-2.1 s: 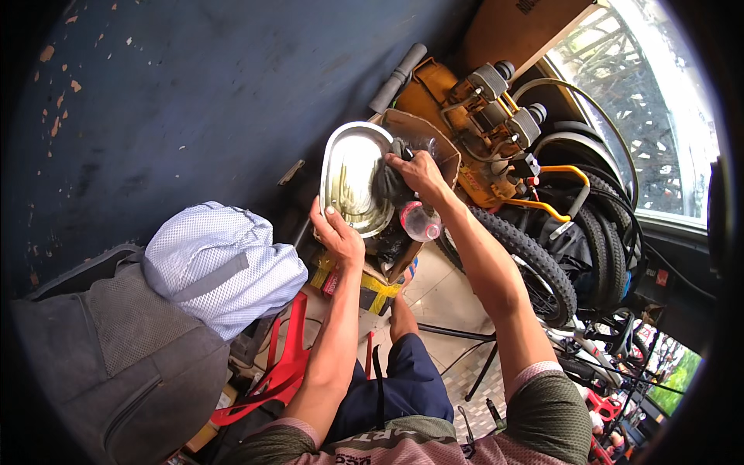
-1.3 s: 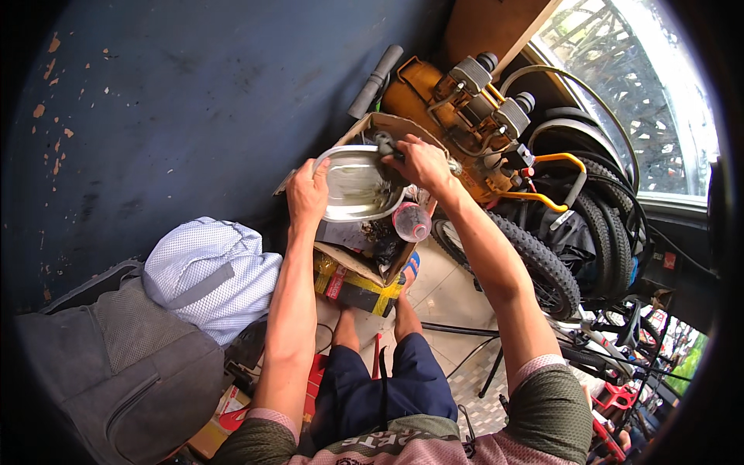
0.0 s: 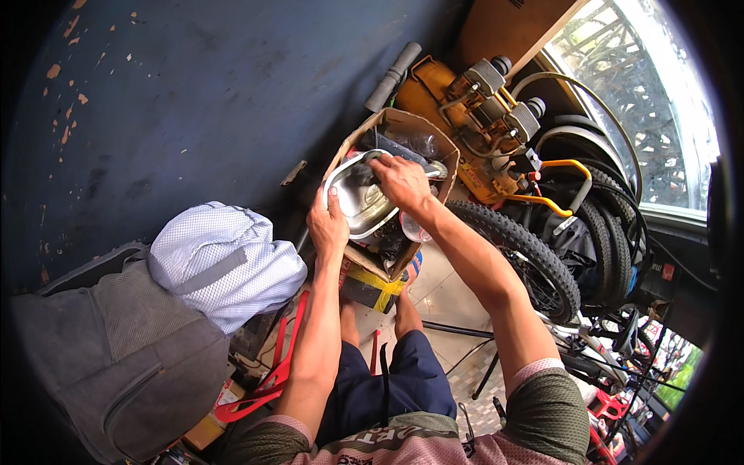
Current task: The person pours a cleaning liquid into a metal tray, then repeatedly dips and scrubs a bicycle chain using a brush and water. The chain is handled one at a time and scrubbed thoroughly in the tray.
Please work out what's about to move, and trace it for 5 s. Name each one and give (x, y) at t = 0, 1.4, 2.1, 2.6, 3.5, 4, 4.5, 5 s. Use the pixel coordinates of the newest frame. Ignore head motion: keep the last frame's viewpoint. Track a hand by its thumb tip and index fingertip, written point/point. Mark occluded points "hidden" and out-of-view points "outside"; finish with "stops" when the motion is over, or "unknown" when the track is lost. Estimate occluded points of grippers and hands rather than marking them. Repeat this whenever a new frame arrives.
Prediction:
oval metal tray: (359, 195) (358, 185) (353, 240) (355, 227) (355, 287) (377, 244) (358, 217) (358, 206)
dark rag: (369, 174) (369, 193) (390, 173) stops
clear plastic bottle with red label: (415, 226) (415, 226) (415, 226) (412, 219) (385, 424) (391, 377) (371, 265) (410, 210)
brush with yellow and black handle: (434, 170) (429, 191) (446, 192) (433, 238) (540, 276) (445, 258) (425, 163) (404, 163)
left hand: (332, 188)/(330, 183) (326, 183)/(324, 173) (319, 245)/(315, 241) (318, 237)/(313, 237) (315, 293)/(310, 286) (336, 250)/(339, 239) (326, 231)/(323, 230) (335, 223)/(328, 217)
right hand: (379, 175)/(373, 166) (373, 218)/(370, 201) (446, 197)/(437, 192) (419, 245)/(419, 219) (506, 241)/(519, 216) (426, 261)/(444, 242) (363, 225)/(373, 202) (383, 226)/(387, 211)

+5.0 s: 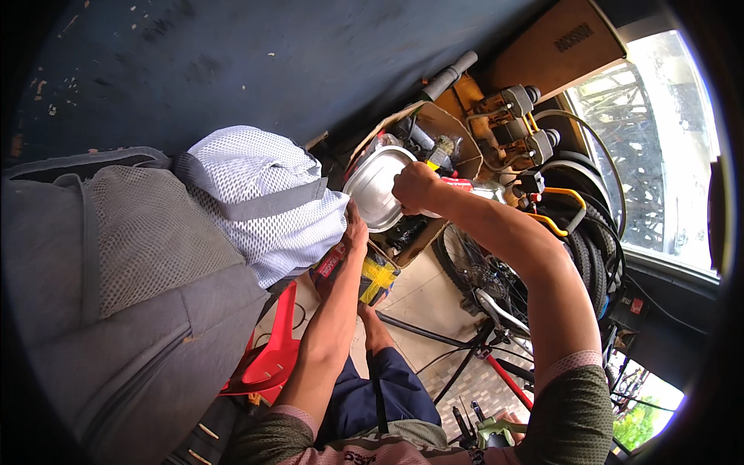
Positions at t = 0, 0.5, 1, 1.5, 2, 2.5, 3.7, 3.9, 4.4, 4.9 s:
oval metal tray: (378, 188) (383, 190) (383, 189) (386, 194) (388, 194) (389, 195) (378, 208) stops
clear plastic bottle with red label: (463, 192) (469, 194) (474, 194) (484, 199) (487, 200) (491, 198) (486, 197) (476, 206) (468, 229) (468, 229)
brush with yellow and black handle: (438, 155) (440, 160) (445, 159) (452, 164) (455, 163) (458, 162) (507, 184) (488, 199) (507, 198) (503, 213)
left hand: (353, 199)/(342, 194) (354, 193)/(348, 190) (352, 192)/(350, 192) (354, 195)/(353, 192) (358, 193)/(349, 193) (353, 195)/(353, 190) (341, 209)/(338, 202) stops
right hand: (405, 211)/(410, 197) (416, 215)/(413, 200) (420, 213)/(419, 201) (426, 214)/(426, 202) (430, 215)/(428, 203) (429, 212)/(431, 200) (493, 178)/(492, 174) (475, 195)/(476, 189) (501, 206)/(501, 202) (479, 221)/(476, 209)

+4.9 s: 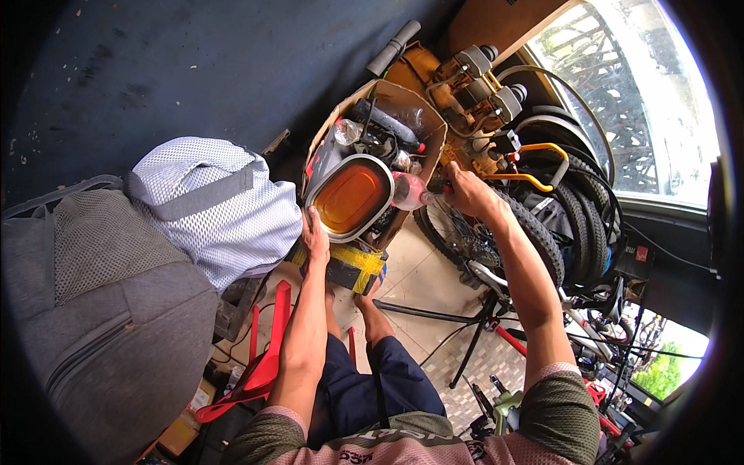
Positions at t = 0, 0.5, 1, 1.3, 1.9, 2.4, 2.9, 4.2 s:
brush with yellow and black handle: (477, 177) (474, 195) (471, 215) (479, 215) (494, 214) (494, 205) (489, 224) (420, 243)
left hand: (309, 207)/(308, 202) (309, 206)/(305, 203) (312, 205)/(305, 204) (313, 204)/(312, 195) (319, 200)/(319, 192) (319, 200)/(317, 193) (320, 201)/(323, 192) (303, 223)/(307, 214)
right hand: (452, 190)/(447, 177) (431, 208)/(414, 182) (425, 201)/(418, 184) (441, 195)/(433, 183) (442, 194)/(449, 183) (438, 191)/(449, 179) (431, 185)/(451, 195) (410, 246)/(416, 247)

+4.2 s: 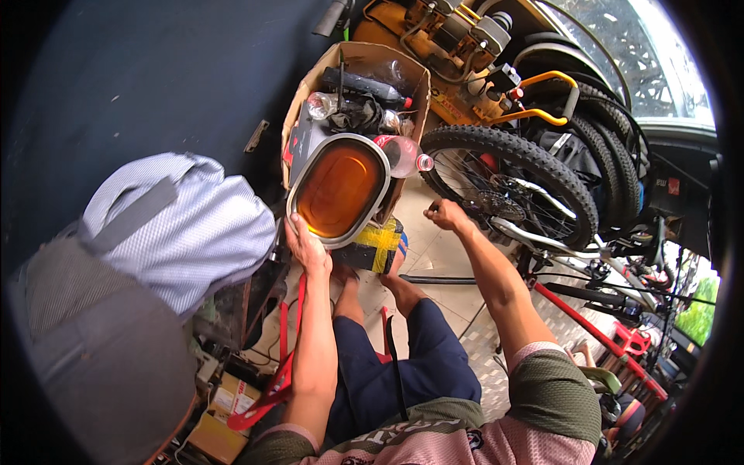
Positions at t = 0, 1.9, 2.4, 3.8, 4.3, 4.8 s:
oval metal tray: (338, 191) (330, 136) (339, 136) (341, 136) (347, 142) (361, 177)
red bottle cap: hidden (458, 166) (428, 167) stops
brush with yellow and black handle: (434, 208) (471, 171) (491, 179) (494, 197) (494, 192) (457, 133)
left hand: (290, 214)/(295, 203) (279, 157)/(286, 149) (290, 153)/(300, 149) (288, 152)/(299, 148) (292, 161)/(302, 154) (293, 203)/(302, 186)
right hand: (423, 213)/(430, 213) (456, 178)/(455, 159) (430, 180)/(430, 164) (425, 178)/(440, 170) (420, 172)/(440, 167) (431, 139)/(435, 121)

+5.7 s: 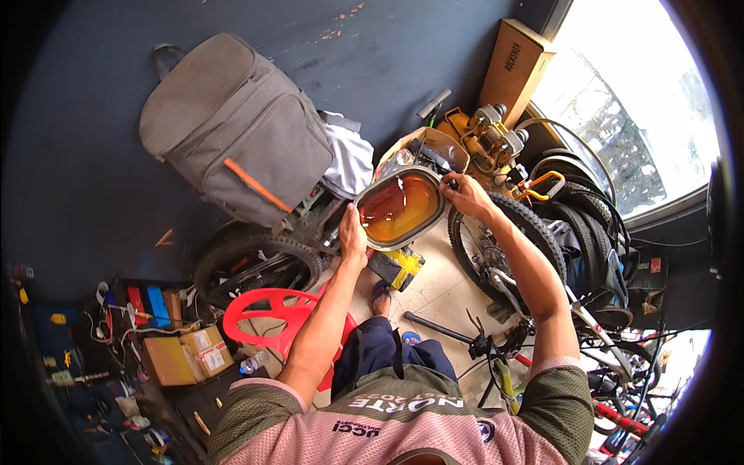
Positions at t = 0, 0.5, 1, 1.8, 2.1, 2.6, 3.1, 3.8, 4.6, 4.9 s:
oval metal tray: (399, 208) (388, 252) (355, 285) (257, 346) (216, 367) (176, 388) (169, 393) (167, 397) (157, 403) (157, 403)
brush with yellow and black handle: (453, 185) (436, 213) (396, 236) (267, 300) (220, 329) (168, 354) (156, 361) (154, 369) (124, 391) (125, 383)
bicycle chain: hidden hidden hidden hidden hidden (200, 459) (200, 459) (200, 459) (200, 459) (180, 461)
left hand: (348, 203)/(356, 202) (333, 265)/(341, 255) (304, 312)/(313, 298) (228, 374)/(235, 360) (196, 390)/(204, 379) (169, 411)/(175, 402) (172, 416)/(175, 412) (174, 418)/(176, 421) (191, 451)/(187, 451) (173, 463)/(173, 464)
right hand: (440, 188)/(444, 188) (424, 220)/(426, 214) (384, 249)/(386, 237) (260, 313)/(268, 308) (213, 338)/(220, 335) (167, 364)/(171, 358) (157, 371)/(159, 364) (156, 375)/(153, 367) (123, 391)/(122, 392) (122, 391)/(124, 389)

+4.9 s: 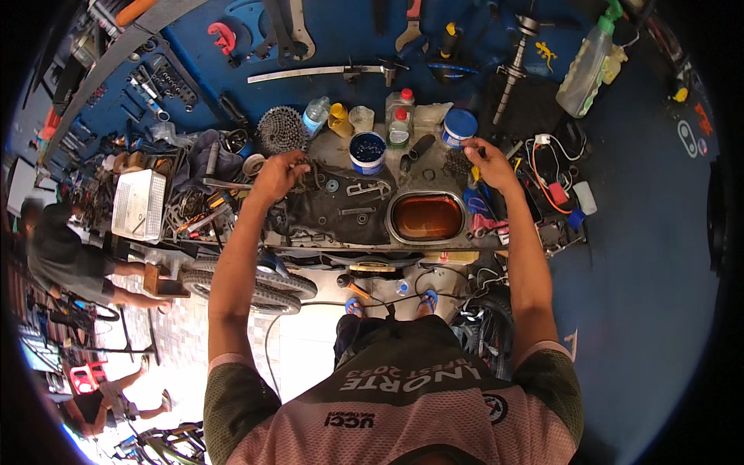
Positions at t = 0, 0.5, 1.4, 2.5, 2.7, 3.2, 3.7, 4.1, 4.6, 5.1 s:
brush with yellow and black handle: (477, 169) (479, 179) (476, 190) (458, 215) (451, 215) (442, 212) (452, 208) stops
bicycle chain: (310, 174) (299, 134) (305, 193) (325, 198) stops
small metal ring: (428, 174) (428, 174) (428, 174) (432, 178) (417, 201) hidden hidden hidden hidden hidden
left hand: (307, 167)/(304, 159) (287, 93)/(283, 86) (347, 187)/(347, 182) (427, 186)/(423, 179) (418, 202)/(417, 200) (406, 207)/(409, 203) (410, 215)/(415, 210) (417, 211)/(421, 204) stops
right hand: (466, 148)/(464, 145) (486, 172)/(489, 164) (490, 197)/(490, 187) (468, 218)/(471, 213) (454, 214)/(460, 209) (444, 205)/(450, 202) (436, 204)/(440, 209) stops

